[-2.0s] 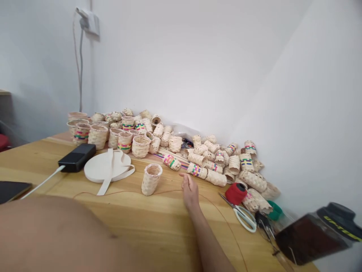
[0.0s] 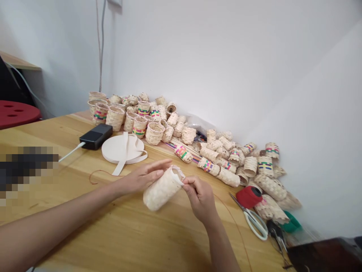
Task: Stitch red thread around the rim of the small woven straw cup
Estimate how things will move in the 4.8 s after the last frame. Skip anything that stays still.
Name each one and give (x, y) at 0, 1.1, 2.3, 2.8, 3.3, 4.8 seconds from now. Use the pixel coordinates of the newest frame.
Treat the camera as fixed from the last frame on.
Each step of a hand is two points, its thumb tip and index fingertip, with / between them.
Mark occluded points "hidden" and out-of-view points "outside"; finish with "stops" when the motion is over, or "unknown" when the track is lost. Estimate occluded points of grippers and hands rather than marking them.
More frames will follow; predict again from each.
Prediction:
small woven straw cup: (163, 189) (165, 192) (167, 181) (167, 180) (168, 181) (161, 180)
long red thread with needle: (218, 199) (219, 200) (219, 200) (219, 200) (218, 198) (180, 182)
left hand: (165, 173)/(173, 164) (169, 187)/(166, 193) unknown
right hand: (183, 183)/(180, 188) (179, 189)/(176, 183) (174, 189)/(170, 189) (182, 183)/(179, 184) (175, 187)/(176, 192) (186, 176)/(181, 170)

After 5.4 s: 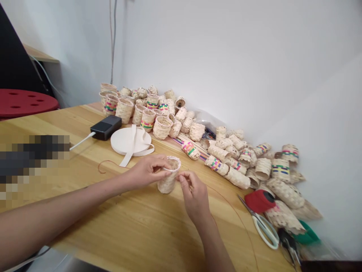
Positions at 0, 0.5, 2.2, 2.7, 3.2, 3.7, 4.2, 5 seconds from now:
small woven straw cup: (169, 176) (169, 177) (174, 173) (175, 189) (174, 192) (169, 192) (165, 188) (165, 165)
long red thread with needle: (212, 190) (214, 191) (226, 201) (220, 238) (224, 233) (210, 218) (210, 220) (190, 202)
left hand: (172, 172)/(173, 175) (174, 174)/(174, 177) (171, 182)/(170, 189) (170, 198)/(173, 207) (169, 199)/(170, 206) (171, 195)/(174, 198) (173, 183)/(171, 185) (167, 160)/(167, 164)
right hand: (181, 177)/(178, 179) (179, 178)/(175, 178) (191, 183)/(177, 184) (183, 186)/(173, 198) (177, 190)/(178, 204) (179, 181)/(177, 186) (180, 173)/(174, 167) (144, 243)/(137, 241)

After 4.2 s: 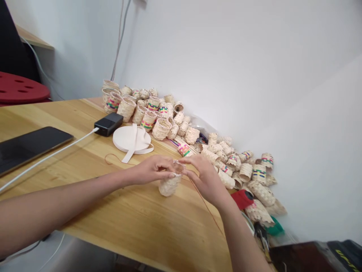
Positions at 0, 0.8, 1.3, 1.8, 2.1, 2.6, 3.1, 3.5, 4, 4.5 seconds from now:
small woven straw cup: (169, 181) (169, 162) (163, 154) (170, 154) (170, 153) stops
long red thread with needle: (206, 206) (193, 191) (187, 191) (184, 191) (203, 206) (204, 201) (204, 196) (204, 192) (198, 185) (214, 199)
left hand: (177, 177)/(173, 180) (171, 158)/(170, 162) (167, 152)/(167, 155) (170, 161)/(171, 165) (170, 161)/(170, 165) (167, 157)/(167, 161) stops
right hand: (183, 170)/(178, 165) (159, 218)/(150, 220) unknown

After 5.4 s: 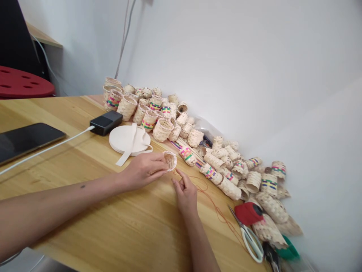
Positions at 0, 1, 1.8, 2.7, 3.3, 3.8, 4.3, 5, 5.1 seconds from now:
small woven straw cup: (169, 161) (161, 146) (160, 146) (169, 180) stops
long red thread with needle: (210, 201) (215, 208) (214, 205) (220, 207) (220, 208) (218, 206) (219, 202) stops
left hand: (168, 171)/(168, 173) (162, 153)/(161, 158) (162, 152)/(161, 156) (170, 183)/(172, 183) (168, 180)/(165, 180) unknown
right hand: (174, 180)/(175, 170) (187, 178)/(185, 186) (200, 174)/(196, 179) (171, 187)/(169, 185) stops

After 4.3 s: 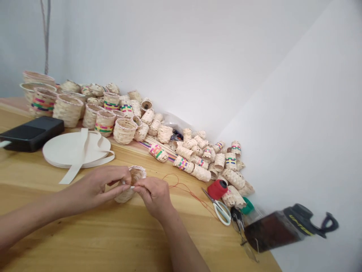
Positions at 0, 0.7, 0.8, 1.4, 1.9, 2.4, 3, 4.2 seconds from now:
small woven straw cup: (131, 184) (130, 184) (129, 183) (129, 183) (127, 182) (127, 181) (126, 177) (123, 187)
long red thread with needle: (186, 189) (182, 188) (183, 188) (183, 188) (179, 188) (178, 190) (179, 190) (180, 197)
left hand: (129, 184)/(124, 188) (129, 184)/(125, 190) (129, 185)/(125, 190) (130, 185)/(126, 190) (129, 181)/(129, 186) (130, 182)/(131, 186) (128, 171)/(131, 173) (124, 195)/(128, 201)
right hand: (132, 188)/(130, 189) (134, 188)/(130, 190) (134, 188)/(131, 190) (133, 188)/(131, 190) (139, 184)/(138, 178) (146, 179)/(145, 169) (142, 179)/(139, 180) (141, 186)/(133, 191)

